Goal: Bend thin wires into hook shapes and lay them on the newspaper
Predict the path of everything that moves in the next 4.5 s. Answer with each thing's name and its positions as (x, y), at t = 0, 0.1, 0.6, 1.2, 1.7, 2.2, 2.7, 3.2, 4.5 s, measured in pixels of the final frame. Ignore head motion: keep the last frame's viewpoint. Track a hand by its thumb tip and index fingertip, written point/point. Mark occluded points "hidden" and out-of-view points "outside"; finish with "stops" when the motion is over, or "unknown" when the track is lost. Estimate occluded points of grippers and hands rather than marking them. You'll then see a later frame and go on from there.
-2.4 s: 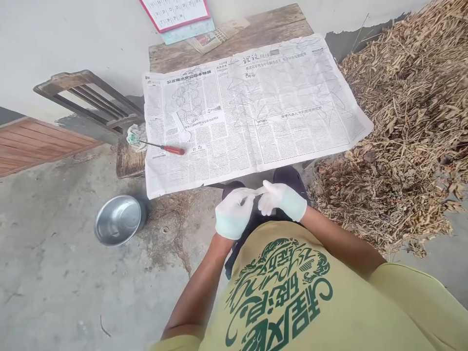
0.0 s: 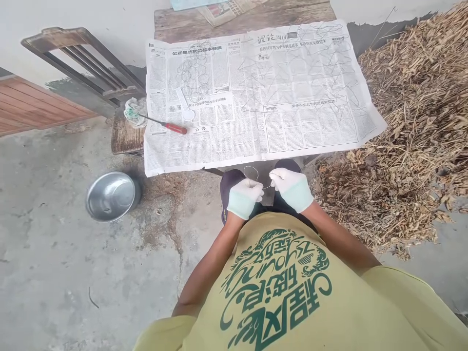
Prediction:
thin metal wire: (254, 176) (255, 177) (261, 181) (263, 187) (258, 182) (257, 186) (262, 189) (262, 188) (255, 177)
left hand: (262, 187)/(261, 188) (263, 187)/(261, 189) (266, 194)/(268, 198) (274, 201)/(270, 207) (269, 196)/(266, 203) (267, 200)/(267, 207) (273, 201)/(270, 206) (272, 199)/(270, 205) (269, 187)/(269, 195)
right hand: (273, 175)/(269, 182) (273, 175)/(269, 181) (270, 172)/(266, 179) (265, 179)/(265, 179) (270, 183)/(262, 179) (265, 199)/(264, 196) (270, 198)/(273, 196) (268, 184)/(265, 187) (269, 179)/(264, 184)

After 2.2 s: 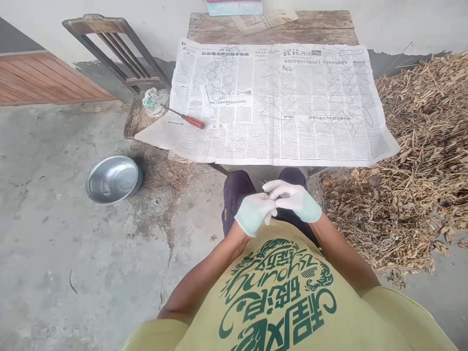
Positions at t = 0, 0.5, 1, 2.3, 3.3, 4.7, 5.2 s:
thin metal wire: (266, 189) (271, 193) (271, 192) (264, 181) (272, 180) (275, 187) (272, 188)
left hand: (274, 205)/(274, 211) (280, 207)/(277, 212) (279, 205)/(276, 211) (278, 192)/(276, 200) (263, 189)/(266, 183) (263, 206)/(254, 215) (252, 198)/(247, 208)
right hand: (273, 204)/(273, 200) (278, 203)/(280, 202) (277, 189)/(274, 192) (279, 185)/(273, 188) (284, 185)/(280, 184) (281, 181)/(279, 182) (281, 178)/(279, 181)

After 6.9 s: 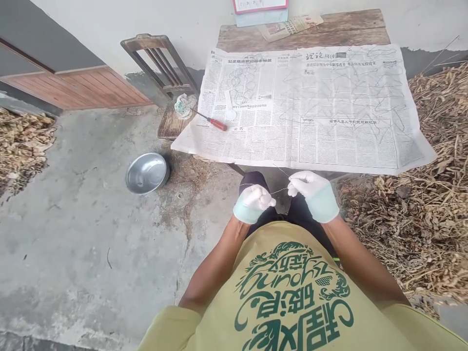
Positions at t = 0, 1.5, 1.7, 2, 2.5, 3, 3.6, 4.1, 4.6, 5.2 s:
thin metal wire: (282, 187) (295, 217) (294, 211) (291, 210) (288, 205) (291, 207) (282, 182) (283, 190) (279, 187) (284, 189)
left hand: (261, 190)/(263, 195) (279, 205)/(274, 216) (280, 201)/(276, 209) (277, 194)/(276, 197) (278, 192)/(276, 198) (274, 190)/(274, 196) (267, 189)/(268, 182) (270, 193)/(274, 191) (268, 187)/(272, 184) (275, 193)/(276, 192)
right hand: (292, 180)/(289, 181) (277, 201)/(273, 201) (279, 192)/(280, 196) (278, 187)/(277, 190) (278, 187)/(279, 191) (282, 184)/(280, 187) (287, 191)/(278, 189) (292, 192)/(282, 192) (290, 190)/(283, 189) (296, 192)/(287, 192)

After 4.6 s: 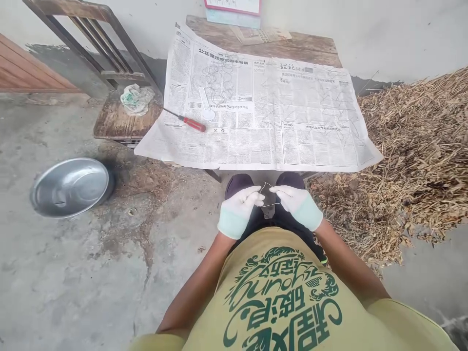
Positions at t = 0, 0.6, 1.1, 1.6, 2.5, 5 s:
thin metal wire: (267, 190) (272, 192) (277, 200) (271, 182) (264, 124) hidden
left hand: (256, 192)/(258, 188) (264, 197)/(263, 196) (264, 203)/(266, 202) (254, 179)/(256, 182) (258, 131)/(260, 138) (212, 87)/(211, 91)
right hand: (278, 192)/(269, 192) (284, 193)/(274, 195) (299, 194)/(286, 207) (285, 198)/(279, 209) (283, 197)/(280, 207) (287, 195)/(283, 205)

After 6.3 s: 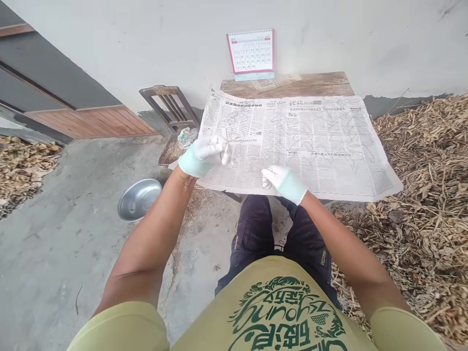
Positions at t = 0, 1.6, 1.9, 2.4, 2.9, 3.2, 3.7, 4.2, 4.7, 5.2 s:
thin metal wire: (231, 151) (253, 171) (254, 171) (247, 157) (248, 153) (260, 158) (292, 166) (289, 173) (287, 187) (295, 205)
left hand: (232, 141)/(226, 153) (249, 166)/(248, 171) (249, 166)/(247, 171) (245, 155)/(242, 162) (244, 155)/(242, 160) (256, 161)/(255, 166) (291, 167)/(290, 168) (287, 168)/(285, 176) (284, 179)/(283, 181) (294, 199)/(297, 208)
right hand: (261, 170)/(263, 183) (275, 166)/(280, 177) (275, 161)/(281, 174) (286, 161)/(291, 176) unknown

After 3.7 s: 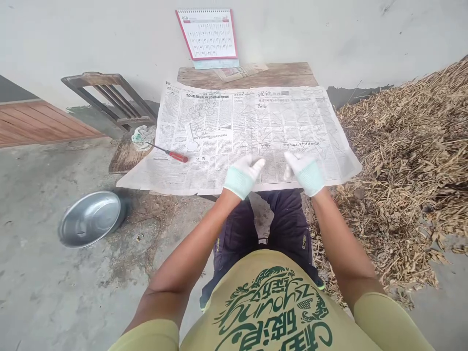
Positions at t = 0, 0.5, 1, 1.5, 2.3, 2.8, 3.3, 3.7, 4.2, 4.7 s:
thin metal wire: (266, 159) (263, 166) (262, 181) (272, 198) (268, 198) (269, 199) (271, 195) stops
left hand: (265, 160)/(264, 161) (260, 162)/(259, 170) (258, 173)/(258, 176) (270, 192)/(274, 201) (262, 194)/(265, 213) (265, 196)/(265, 212) (273, 201)/(273, 208) (269, 201)/(269, 208) (267, 200)/(265, 210) (269, 205)/(265, 212)
right hand: (283, 151)/(287, 174) (270, 174)/(272, 182) (275, 174)/(281, 188) (274, 176)/(281, 192) (276, 181)/(271, 188) (275, 189)/(271, 191) (280, 189)/(274, 190) (278, 192)/(283, 207) (276, 191)/(286, 204) (277, 189)/(284, 203)

